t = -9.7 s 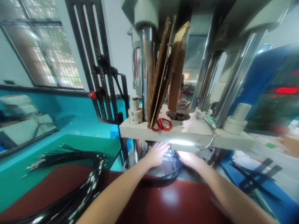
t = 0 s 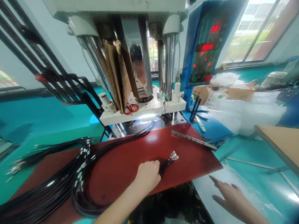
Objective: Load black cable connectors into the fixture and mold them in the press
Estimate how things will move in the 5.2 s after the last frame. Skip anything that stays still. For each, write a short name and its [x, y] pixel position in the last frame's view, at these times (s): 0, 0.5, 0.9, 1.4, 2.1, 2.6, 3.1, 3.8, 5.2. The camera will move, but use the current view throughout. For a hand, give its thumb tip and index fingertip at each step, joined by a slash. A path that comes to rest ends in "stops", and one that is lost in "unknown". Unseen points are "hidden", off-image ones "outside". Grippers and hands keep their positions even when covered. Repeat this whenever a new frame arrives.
black cable bundle with metal connectors: [110, 210] [172, 177] [180, 169] [153, 185] [147, 193] [149, 187] [115, 204] [117, 199] [144, 185]
long metal fixture bar: [194, 140] [194, 140] [194, 140] [190, 139] [175, 143] [173, 142] [174, 144] [171, 145] [168, 146]
left hand: [154, 173]/[156, 170] [172, 176]/[168, 185] [179, 164]/[179, 160] [172, 152]/[169, 153] [177, 159]/[177, 162] [175, 160]/[174, 160] [171, 156]/[169, 158] [173, 153]/[173, 158] [169, 150]/[167, 155]
right hand: [216, 194]/[209, 179] [184, 147]/[175, 138] [170, 147]/[164, 145] [206, 146]/[200, 144] [179, 147]/[174, 149] [178, 149]/[173, 147] [179, 149]/[174, 148] [176, 150]/[171, 149] [173, 153]/[170, 146]

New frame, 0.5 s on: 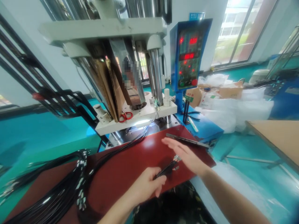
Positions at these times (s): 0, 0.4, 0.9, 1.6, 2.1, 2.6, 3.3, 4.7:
black cable bundle with metal connectors: [161, 174] [170, 167] [145, 184] [140, 193] [141, 187] [110, 206] [112, 201] [138, 186]
long metal fixture bar: [188, 141] [188, 141] [184, 140] [169, 144] [167, 144] [169, 145] [166, 147] [163, 148]
left hand: [166, 176]/[163, 185] [172, 164]/[173, 161] [166, 153]/[163, 155] [171, 160]/[171, 163] [169, 161]/[169, 161] [166, 157]/[164, 160] [168, 154]/[168, 159] [163, 152]/[162, 157]
right hand: [174, 147]/[166, 139] [162, 148]/[157, 147] [198, 144]/[194, 143] [173, 148]/[169, 150] [172, 150]/[168, 149] [173, 150]/[169, 149] [170, 151]/[166, 151] [168, 154]/[166, 149]

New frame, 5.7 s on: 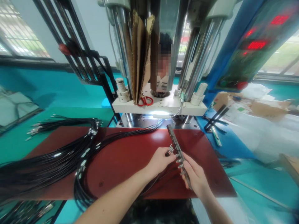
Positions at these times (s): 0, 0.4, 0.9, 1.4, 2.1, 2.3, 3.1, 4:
black cable bundle with metal connectors: [149, 185] [149, 187] [145, 185] [150, 187] [147, 184] [148, 185] [147, 185] [142, 183]
long metal fixture bar: [178, 153] [175, 152] [179, 153] [176, 154] [177, 153] [177, 154] [175, 154] [170, 152]
left hand: [178, 155]/[172, 159] [175, 153]/[171, 159] [168, 144]/[167, 149] [173, 150]/[167, 154] [160, 138]/[158, 141] [170, 147]/[164, 150] [163, 141]/[161, 146] [155, 130]/[153, 131]
right hand: [184, 160]/[180, 153] [180, 162]/[177, 152] [184, 161]/[181, 153] [182, 161]/[178, 153] [182, 160]/[180, 152] [183, 162]/[180, 153] [181, 162]/[178, 154] [174, 165]/[172, 154]

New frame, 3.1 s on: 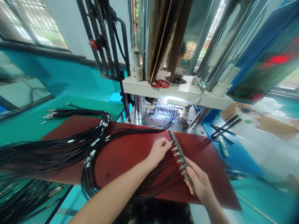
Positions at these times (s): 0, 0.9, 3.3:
black cable bundle with metal connectors: [124, 132] [124, 131] [167, 134]
left hand: [171, 143]/[168, 147] [163, 131]/[161, 132] [173, 139]/[174, 139]
right hand: [187, 166]/[183, 158] [179, 168]/[178, 157] [185, 105]/[182, 108]

